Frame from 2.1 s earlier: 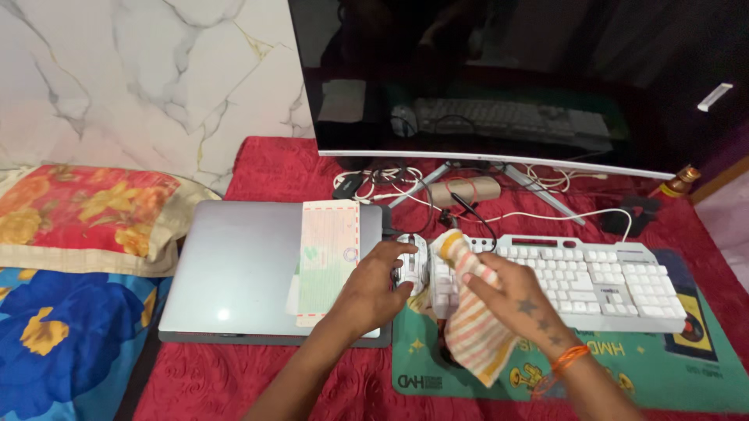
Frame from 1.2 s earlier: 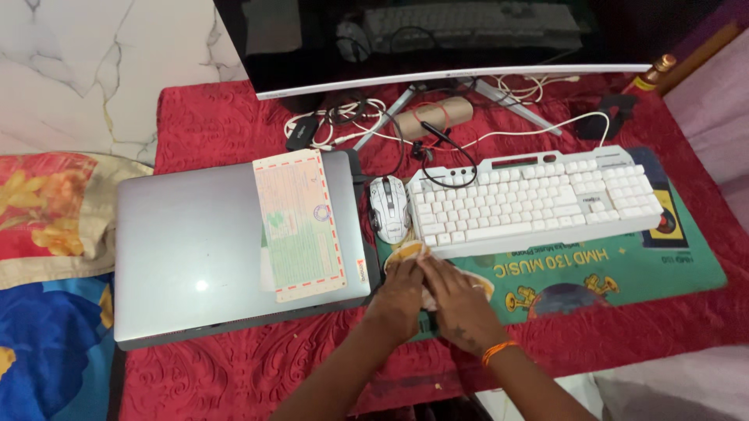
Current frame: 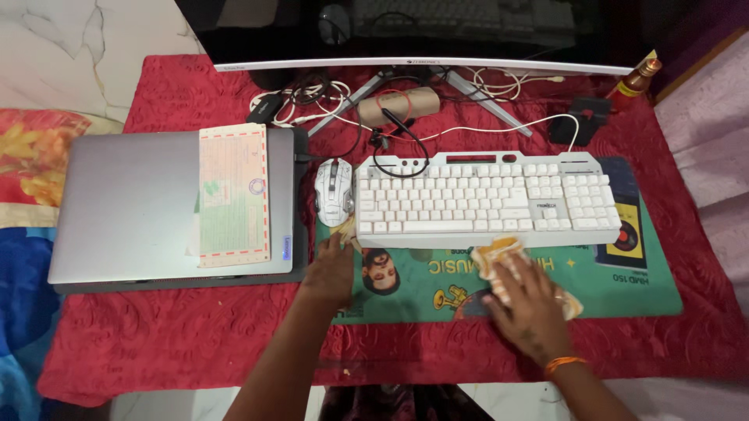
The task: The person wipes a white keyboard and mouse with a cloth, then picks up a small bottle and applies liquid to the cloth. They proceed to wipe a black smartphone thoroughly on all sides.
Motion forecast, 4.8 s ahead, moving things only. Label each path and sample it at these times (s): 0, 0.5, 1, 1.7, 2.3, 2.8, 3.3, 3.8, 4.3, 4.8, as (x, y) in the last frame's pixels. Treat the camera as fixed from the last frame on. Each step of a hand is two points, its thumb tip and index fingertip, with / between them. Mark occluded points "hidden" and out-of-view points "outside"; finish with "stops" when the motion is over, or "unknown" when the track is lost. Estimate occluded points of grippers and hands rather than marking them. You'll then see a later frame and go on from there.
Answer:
orange and white striped cloth: (515, 271) (433, 286) (570, 288) (444, 284) (515, 290) (461, 280) (551, 287) (417, 299) (532, 284) (434, 286)
left hand: (344, 301)/(346, 244) (346, 308)/(346, 252) (348, 310)/(351, 241) (342, 279)/(345, 237) (343, 299)/(344, 240) (344, 297)/(345, 238) (344, 296)/(348, 240) (344, 293)/(346, 242) (347, 265)/(349, 243) (347, 275)/(349, 240)
right hand: (487, 298)/(498, 263) (404, 317)/(401, 281) (547, 296)/(555, 270) (423, 304)/(426, 277) (482, 300)/(496, 275) (447, 301)/(432, 274) (524, 299)/(527, 273) (401, 328)/(379, 299) (510, 299)/(508, 271) (423, 316)/(406, 281)

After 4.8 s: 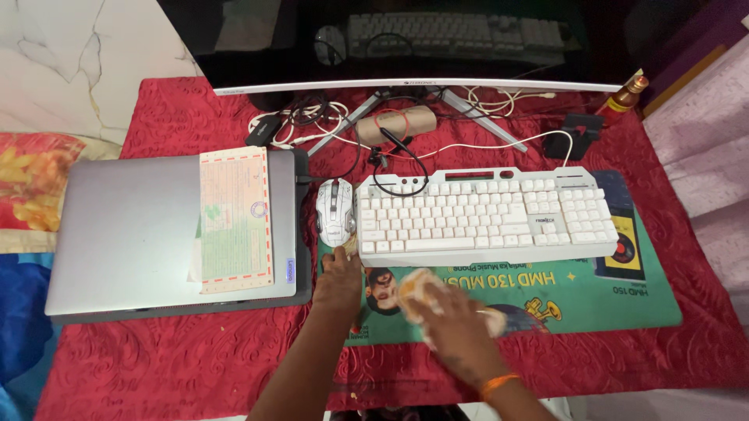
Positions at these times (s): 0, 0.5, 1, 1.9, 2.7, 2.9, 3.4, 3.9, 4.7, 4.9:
orange and white striped cloth: (438, 301) (623, 306) (646, 275) (638, 217) (623, 199) (635, 245) (620, 205) (620, 212) (617, 193) (631, 221)
left hand: (350, 293)/(350, 257) (347, 293)/(347, 261) (349, 325)/(349, 267) (339, 284)/(338, 249) (352, 325)/(345, 249) stops
right hand: (429, 331)/(410, 297) (598, 307)/(602, 278) (626, 277)/(623, 252) (624, 235)/(613, 210) (609, 212)/(598, 187) (624, 262)/(615, 235) (609, 210)/(596, 191) (612, 227)/(598, 200) (606, 205)/(596, 180) (617, 238)/(608, 210)

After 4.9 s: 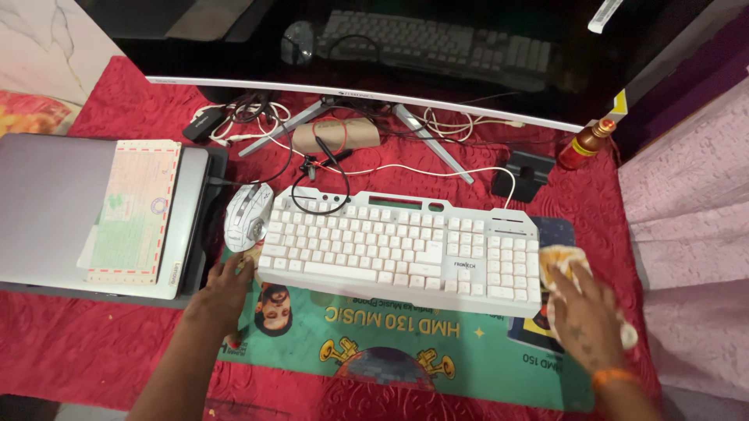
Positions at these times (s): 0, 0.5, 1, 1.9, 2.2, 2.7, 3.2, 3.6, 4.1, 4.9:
orange and white striped cloth: (573, 287) (568, 252) (573, 310) (571, 304) (569, 302) (567, 253) (575, 305) (562, 242) (572, 310) (581, 199)
left hand: (231, 345)/(249, 260) (229, 349)/(249, 261) (228, 343)/(248, 259) (228, 342)/(248, 260) (227, 344)/(246, 260) (231, 333)/(248, 259) (229, 334)/(248, 260) (227, 335)/(245, 261) (233, 319)/(247, 256) (233, 303)/(246, 257)
right hand: (554, 303)/(551, 268) (551, 257)/(544, 229) (553, 327)/(548, 291) (552, 323)/(549, 288) (553, 315)/(549, 283) (547, 258)/(544, 232) (555, 318)/(552, 286) (547, 245)/(540, 217) (552, 336)/(550, 303) (568, 203)/(562, 183)

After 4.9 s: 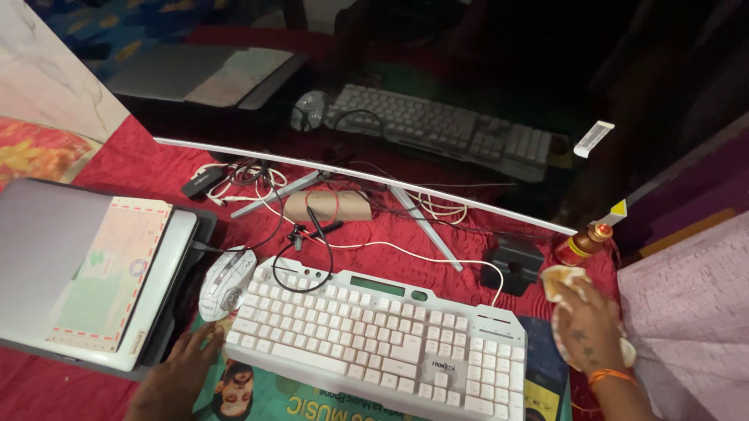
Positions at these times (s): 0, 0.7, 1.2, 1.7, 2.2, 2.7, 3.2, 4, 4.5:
orange and white striped cloth: (576, 306) (588, 336) (605, 332) (613, 367) (610, 339) (593, 295) (599, 271) (627, 263) (604, 331)
small amber bottle with yellow label: (582, 244) (582, 244) (582, 244) (600, 244) (583, 249) (563, 255) (571, 252) (574, 259) hidden
left hand: (194, 377)/(217, 327) (287, 361)/(287, 307) (620, 266)/(658, 228) (636, 263)/(641, 251) (602, 279)/(608, 271) (583, 251)/(589, 228) (588, 249)/(603, 229) (583, 256)/(602, 240) (589, 265)/(597, 252)
right hand: (561, 308)/(556, 285) (572, 336)/(572, 308) (580, 330)/(575, 302) (587, 354)/(585, 333) (587, 336)/(583, 309) (573, 291)/(561, 267) (578, 272)/(565, 247) (622, 277)/(604, 242) (592, 347)/(574, 309)

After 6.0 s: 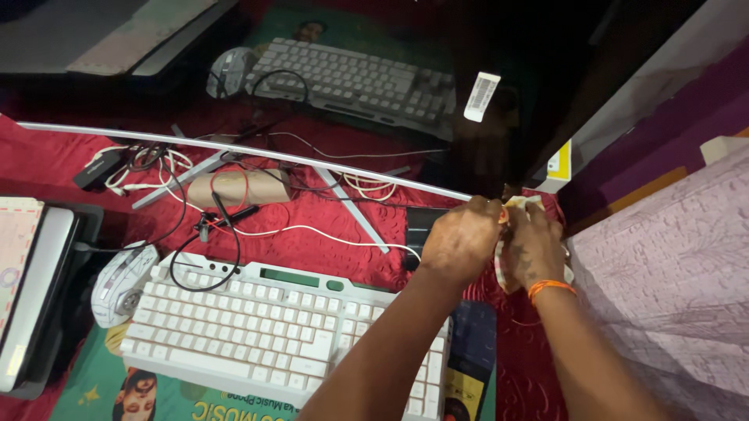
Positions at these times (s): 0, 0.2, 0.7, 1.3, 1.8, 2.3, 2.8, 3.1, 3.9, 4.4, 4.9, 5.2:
orange and white striped cloth: (524, 236) (528, 251) (519, 328) (526, 287) (531, 335) (519, 290) (550, 244) (561, 281) (532, 311) (552, 310) (558, 317) (538, 305)
small amber bottle with yellow label: (500, 219) (498, 219) (493, 219) (490, 223) (490, 223) (506, 216) (528, 248) (548, 278) (505, 279) (515, 274) (520, 280) (507, 260)
left hand: (495, 224)/(492, 215) (490, 225)/(491, 216) (479, 236)/(481, 213) (466, 300)/(469, 278) (492, 274)/(501, 239) (511, 231)/(504, 205) (528, 265)/(521, 243) (546, 283)/(545, 241) (501, 255)/(510, 220) (519, 240)/(533, 222) (525, 239)/(523, 215) (512, 215)/(505, 204)
right hand: (512, 239)/(512, 210) (509, 261)/(506, 232) (500, 333)/(500, 299) (507, 294)/(505, 265) (531, 332)/(533, 303) (509, 298)/(509, 276) (541, 262)/(550, 241) (582, 232)/(567, 227) (507, 305)/(533, 250) (513, 296)/(539, 240) (515, 308)/(546, 234) (501, 300)/(543, 233)

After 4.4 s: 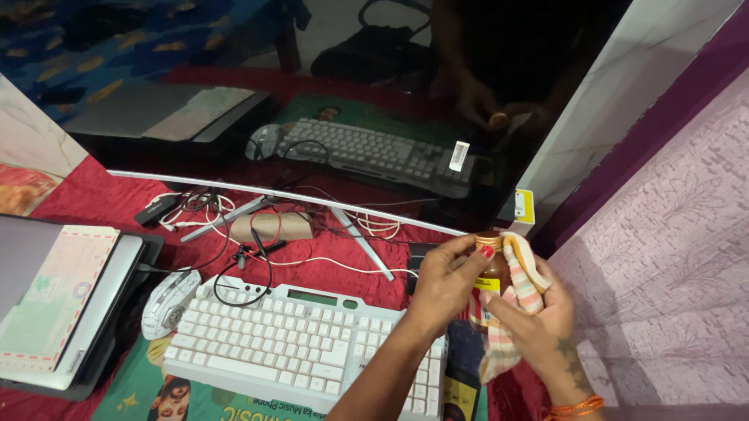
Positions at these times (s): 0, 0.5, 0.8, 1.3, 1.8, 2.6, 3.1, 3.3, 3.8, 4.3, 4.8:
orange and white striped cloth: (515, 302) (520, 308) (505, 299) (507, 299) (510, 297) (534, 285) (526, 289) (525, 286) (521, 287) (525, 284) (527, 284)
small amber bottle with yellow label: (488, 278) (492, 283) (482, 270) (486, 273) (490, 271) (512, 260) (522, 252) (520, 248) (520, 247) (515, 251) (513, 251)
left hand: (487, 250)/(497, 240) (491, 249)/(491, 236) (482, 234)/(479, 229) (487, 228)/(467, 218) (498, 221)/(483, 222) (508, 243)/(505, 232) (505, 235)/(507, 249) (524, 242)/(515, 241) (517, 238)/(508, 241) (528, 249)/(501, 243) (528, 247)/(509, 242)
right hand: (486, 292)/(502, 251) (488, 301)/(507, 248) (478, 297)/(504, 246) (477, 293)/(503, 246) (482, 294)/(509, 248) (564, 255)/(540, 235) (566, 252)/(537, 236) (565, 249)/(538, 241) (562, 244)/(532, 236) (564, 245)/(534, 230) (563, 243)/(534, 229)

